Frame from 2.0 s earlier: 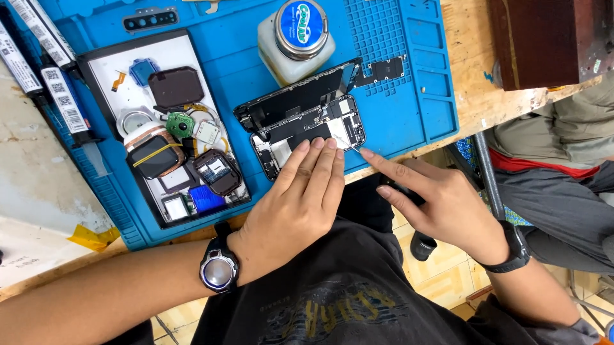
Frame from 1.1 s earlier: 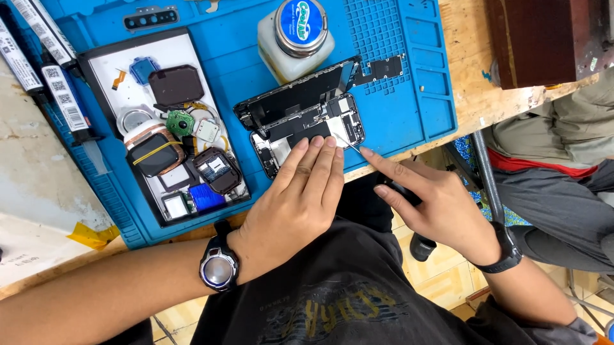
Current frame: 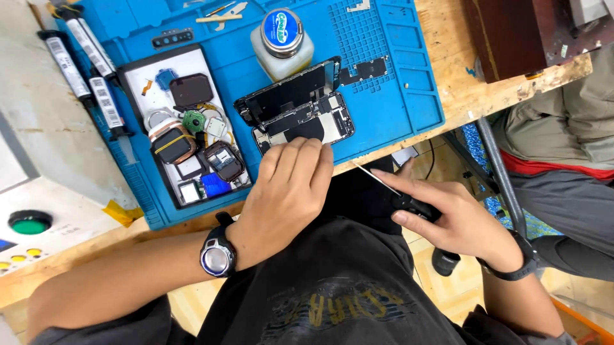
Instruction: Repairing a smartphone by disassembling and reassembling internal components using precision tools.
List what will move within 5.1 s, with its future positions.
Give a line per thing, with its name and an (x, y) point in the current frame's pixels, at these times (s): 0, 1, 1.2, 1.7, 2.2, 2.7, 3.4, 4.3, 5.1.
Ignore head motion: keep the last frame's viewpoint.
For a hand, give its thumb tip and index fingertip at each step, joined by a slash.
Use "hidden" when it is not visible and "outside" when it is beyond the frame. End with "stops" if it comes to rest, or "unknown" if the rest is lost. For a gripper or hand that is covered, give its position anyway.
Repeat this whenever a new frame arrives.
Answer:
black-handled screwdriver: (402, 198) (386, 299) (384, 299) (393, 268) (328, 149) (320, 142) stops
left hand: (319, 162)/(327, 150) (334, 305)/(317, 315) (329, 304)/(314, 313) (260, 300)/(261, 289) (299, 203)/(290, 196) (286, 183)/(282, 176) (281, 180)/(275, 177) (286, 179)/(280, 178) (284, 178)/(281, 183)
right hand: (395, 219)/(378, 175) (392, 311)/(358, 301) (390, 310)/(356, 302) (398, 280)/(364, 264) (345, 171)/(308, 138) (335, 165)/(301, 130) stops

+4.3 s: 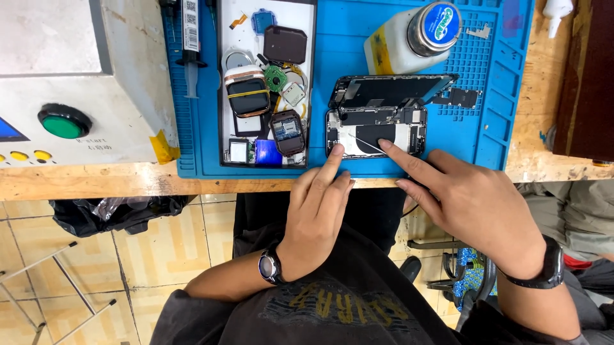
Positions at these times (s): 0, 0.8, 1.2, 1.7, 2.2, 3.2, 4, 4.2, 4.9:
left hand: (350, 182)/(348, 179) (349, 180)/(347, 185) (349, 181)/(347, 185) (349, 181)/(346, 186) (347, 183)/(345, 187) (345, 186)/(345, 187) (345, 186)/(345, 187) (345, 185)/(345, 190) (347, 184)/(345, 193)

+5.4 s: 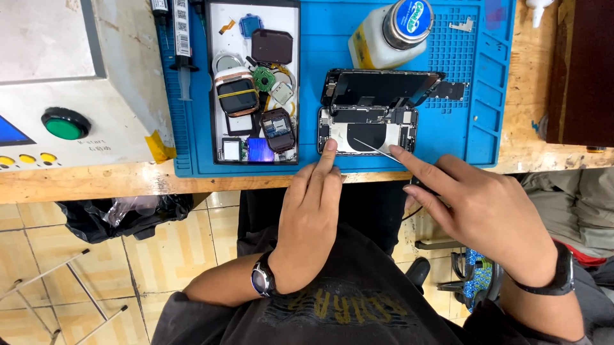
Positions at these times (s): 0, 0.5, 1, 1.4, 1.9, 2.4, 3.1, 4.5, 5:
black-handled screwdriver: (409, 171) (391, 159) (388, 161) (389, 163) (389, 163) (390, 164) (392, 158) (409, 182) (414, 268)
left hand: (339, 176)/(337, 185) (339, 177)/(336, 183) (337, 177)/(336, 182) (337, 175)/(336, 183) (337, 174)/(335, 184) (337, 174)/(334, 184) (336, 173)/(335, 183) (342, 178)/(338, 176) (359, 256)/(375, 253)
right hand: (410, 195)/(392, 148) (391, 182)/(375, 138) (392, 183)/(373, 140) (389, 184)/(374, 142) (397, 184)/(376, 146) (399, 186)/(377, 147) (395, 185)/(378, 137) (408, 201)/(391, 159) (401, 278)/(374, 248)

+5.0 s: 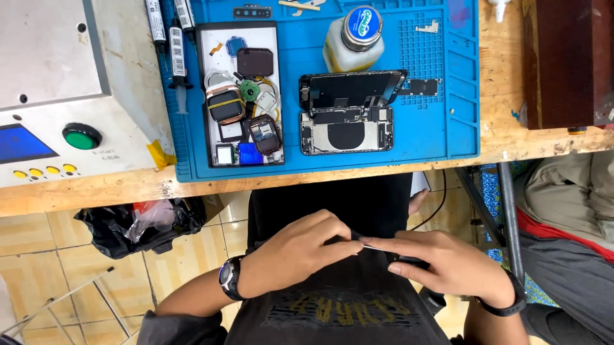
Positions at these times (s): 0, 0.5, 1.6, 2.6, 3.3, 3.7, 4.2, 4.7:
black-handled screwdriver: (401, 257) (383, 278) (358, 155) (357, 156) (359, 154) (358, 154) (360, 153) (407, 175)
left hand: (344, 245)/(357, 239) (330, 273)/(326, 270) (330, 221)/(332, 209) (335, 190)/(336, 184) (336, 191)/(337, 185) (336, 192)/(338, 185) (335, 192)/(340, 185) (337, 192)/(344, 182)
right hand: (390, 267)/(363, 239) (377, 283)/(346, 271) (365, 182)/(346, 138) (364, 181)/(347, 138) (365, 180)/(348, 136) (364, 180)/(348, 136) (366, 180)/(350, 136) (402, 193)/(396, 146)

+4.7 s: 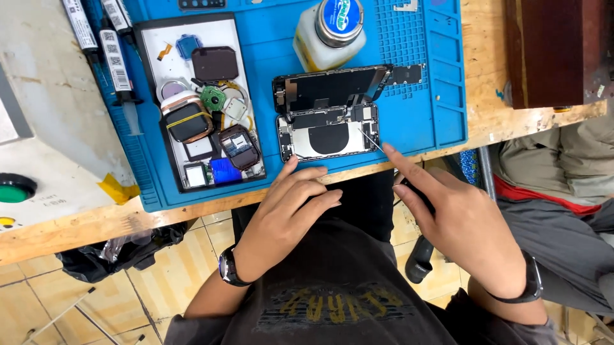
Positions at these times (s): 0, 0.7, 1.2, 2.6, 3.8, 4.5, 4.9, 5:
black-handled screwdriver: (403, 176) (400, 177) (415, 241) (525, 292) hidden hidden hidden hidden
left hand: (331, 204)/(338, 194) (331, 206)/(338, 195) (357, 246)/(368, 240) (333, 271)/(339, 267) (306, 226)/(314, 229) (325, 239)/(322, 252) (394, 321)/(386, 321) (392, 317)/(385, 279)
right hand: (398, 195)/(388, 147) (393, 194)/(383, 146) (408, 257)/(375, 220) (533, 314)/(512, 244) unknown

